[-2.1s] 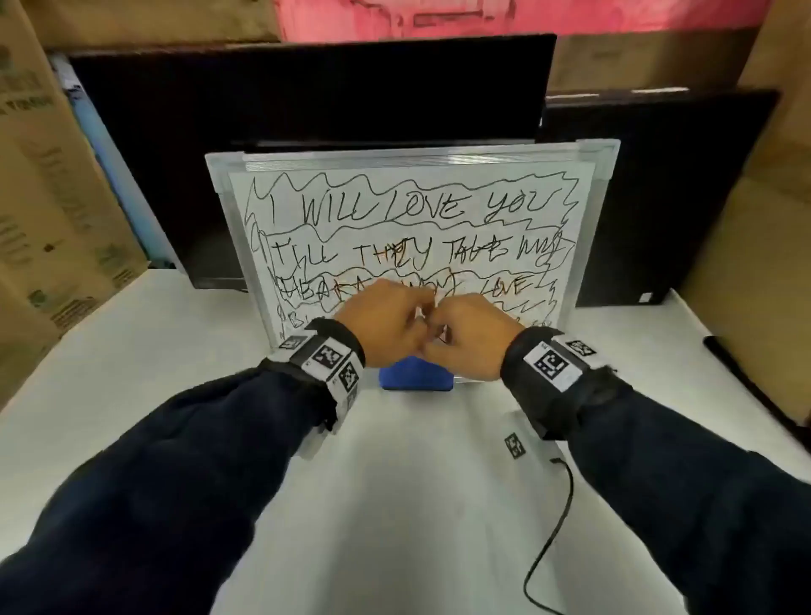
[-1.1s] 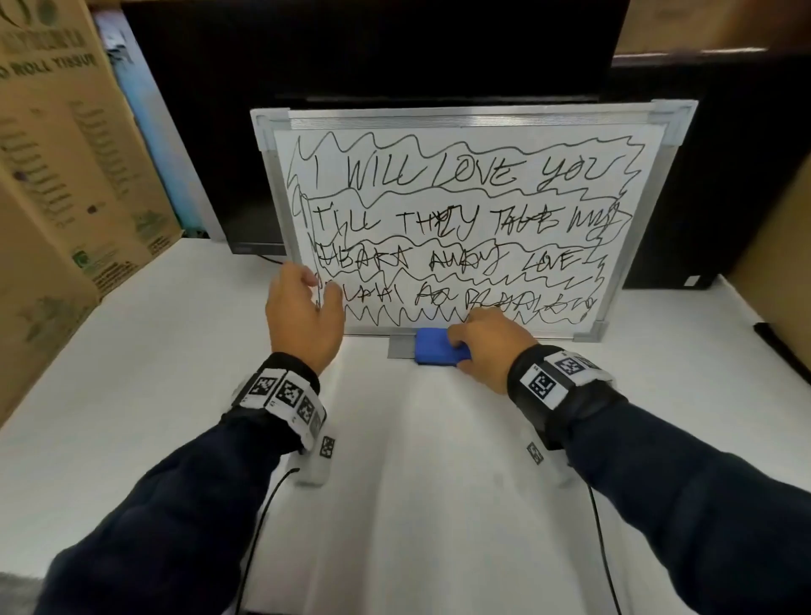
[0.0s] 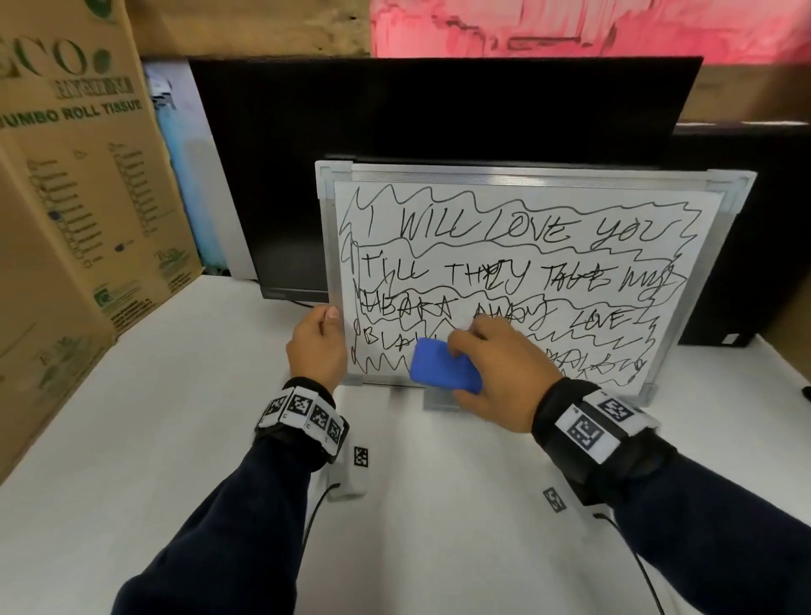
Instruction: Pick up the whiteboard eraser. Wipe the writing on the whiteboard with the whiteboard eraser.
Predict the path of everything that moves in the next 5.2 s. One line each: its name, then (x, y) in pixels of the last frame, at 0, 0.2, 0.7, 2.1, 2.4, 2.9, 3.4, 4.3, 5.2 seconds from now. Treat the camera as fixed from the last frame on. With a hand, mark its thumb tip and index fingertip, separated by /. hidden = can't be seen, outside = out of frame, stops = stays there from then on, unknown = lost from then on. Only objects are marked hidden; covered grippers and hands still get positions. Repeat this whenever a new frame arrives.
blue whiteboard eraser: (452, 366) (402, 302) (360, 227) (393, 221) (379, 226) (371, 232) (407, 234) (438, 242) (524, 245)
left hand: (328, 308)/(344, 321) (330, 308)/(346, 319) (330, 279)/(348, 274) (327, 266)/(348, 276) (327, 267)/(346, 284) (327, 267)/(346, 284) (331, 267)/(347, 275) (324, 269)/(339, 286) (322, 271)/(337, 289)
right hand: (456, 391)/(453, 357) (410, 331)/(403, 291) (369, 262)/(369, 228) (381, 250)/(403, 216) (363, 245)/(393, 215) (353, 247)/(384, 218) (389, 245)/(419, 216) (420, 256)/(449, 228) (498, 256)/(529, 226)

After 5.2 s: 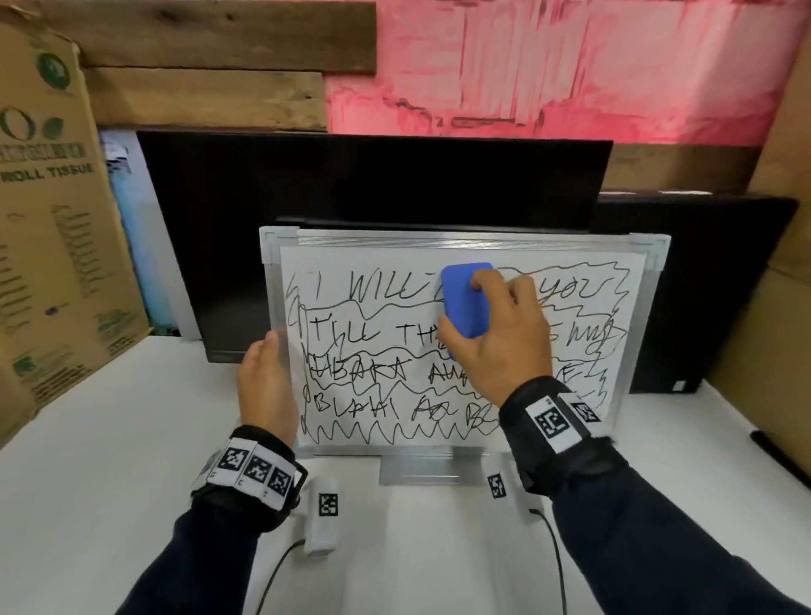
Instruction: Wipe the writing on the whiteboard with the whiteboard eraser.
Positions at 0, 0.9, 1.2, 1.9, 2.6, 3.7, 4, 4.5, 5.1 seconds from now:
blue whiteboard eraser: (468, 308) (478, 291) (486, 296) (485, 294) (540, 304) (551, 300) (596, 302) (621, 302) (627, 303)
left hand: (271, 334)/(287, 352) (316, 279)/(306, 235) (412, 267)/(433, 227) (409, 266)/(438, 233) (461, 250)/(441, 240) (480, 269)/(470, 239) (477, 269)/(468, 248) (493, 273)/(498, 228) (495, 277)/(498, 227)
right hand: (447, 316)/(476, 287) (455, 308)/(481, 278) (458, 303)/(489, 274) (458, 298)/(491, 270) (516, 316)/(545, 287) (530, 315)/(554, 284) (565, 311)/(596, 283) (597, 307)/(629, 282) (603, 307)/(637, 285)

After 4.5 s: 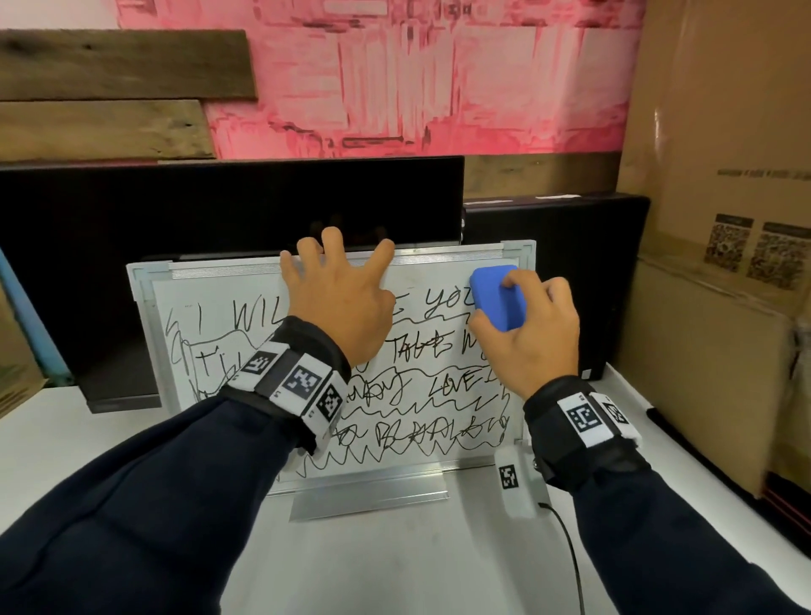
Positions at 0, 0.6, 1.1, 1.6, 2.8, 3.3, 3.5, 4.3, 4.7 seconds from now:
blue whiteboard eraser: (497, 306) (503, 305) (504, 320) (497, 331) (459, 322) (440, 327) (427, 340) (388, 343) (370, 334)
left hand: (375, 290)/(376, 245) (377, 293)/(376, 244) (383, 296)/(376, 244) (385, 298)/(377, 242) (358, 305)/(352, 251) (358, 308)/(353, 253) (352, 307)/(355, 251) (281, 300)/(286, 259) (275, 299)/(286, 258)
right hand: (475, 312)/(502, 286) (482, 312)/(510, 288) (482, 325)/(511, 301) (474, 334)/(500, 309) (437, 335)/(461, 307) (417, 333)/(441, 305) (401, 342)/(426, 313) (362, 344)/(389, 319) (344, 336)/(373, 311)

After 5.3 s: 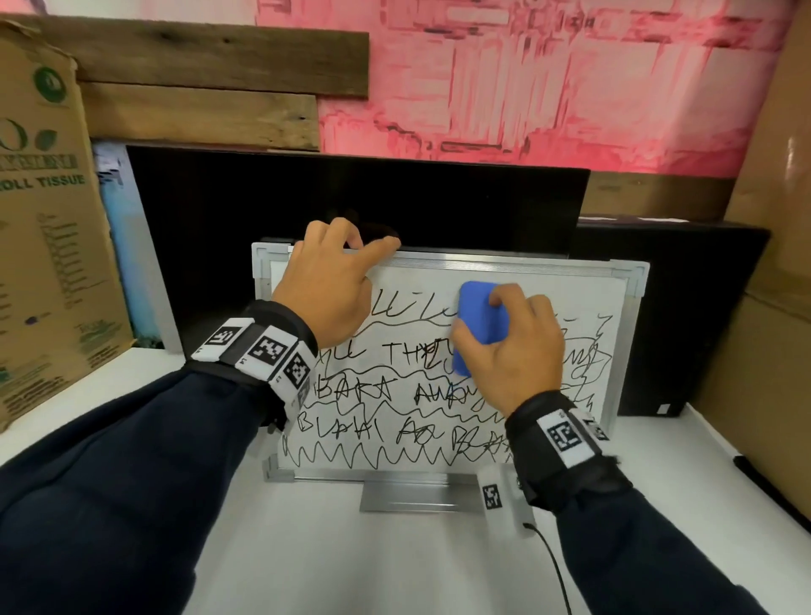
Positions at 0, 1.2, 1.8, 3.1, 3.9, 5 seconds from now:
blue whiteboard eraser: (482, 327) (428, 338) (405, 323) (351, 344) (314, 321) (285, 328)
left hand: (355, 276)/(385, 240) (336, 270)/(369, 242) (291, 280)/(315, 242) (258, 369)/(283, 353) (263, 379)/(281, 356) (263, 379)/(283, 359)
right hand: (457, 325)/(486, 306) (402, 337)/(433, 317) (381, 325)/(412, 305) (326, 342)/(358, 317) (291, 320)/(327, 296) (260, 327)/(296, 301)

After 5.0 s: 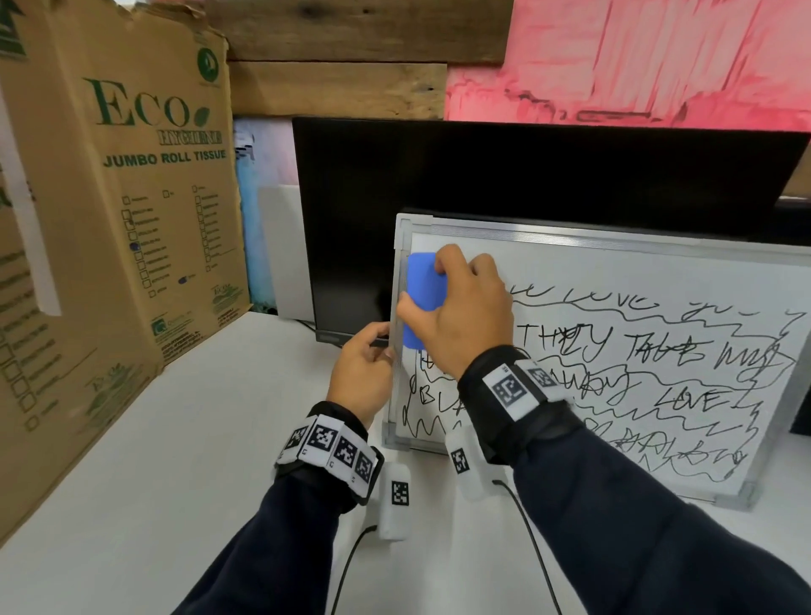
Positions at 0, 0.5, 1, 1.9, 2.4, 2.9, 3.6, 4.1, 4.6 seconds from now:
blue whiteboard eraser: (426, 299) (426, 332) (431, 320) (418, 318) (416, 314) (417, 308) (423, 312) (424, 310) (419, 306)
left hand: (390, 348)/(413, 330) (389, 351)/(411, 331) (407, 337)/(396, 282) (443, 332)/(419, 283) (441, 329)/(408, 270) (441, 323)/(406, 265) (448, 328)/(410, 268) (449, 323)/(413, 266) (443, 319)/(406, 261)
right hand: (404, 296)/(437, 273) (400, 331)/(432, 306) (408, 317)/(445, 292) (625, 249)/(622, 227) (809, 299)/outside (803, 381)/(759, 382) (787, 399)/(765, 396) (805, 415)/(764, 428) (798, 414)/(764, 428)

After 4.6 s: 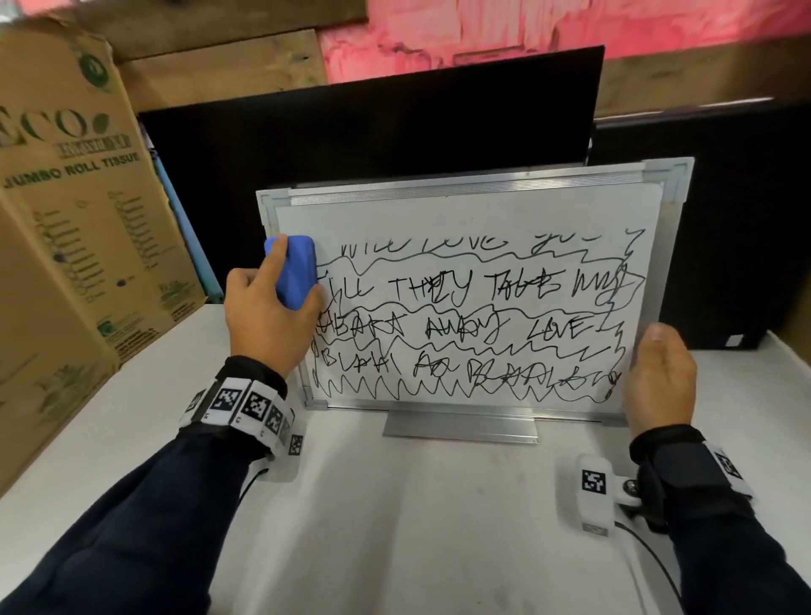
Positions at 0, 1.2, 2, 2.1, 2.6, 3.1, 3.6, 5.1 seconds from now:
blue whiteboard eraser: (291, 276) (349, 281) (367, 272) (383, 280) (400, 275) (427, 271) (455, 266) (519, 266)
left hand: (317, 286)/(272, 237) (379, 288)/(341, 241) (398, 284)/(362, 239) (412, 290)/(379, 247) (428, 288)/(393, 246) (460, 289)/(423, 249) (486, 284)/(449, 247) (554, 286)/(521, 246)

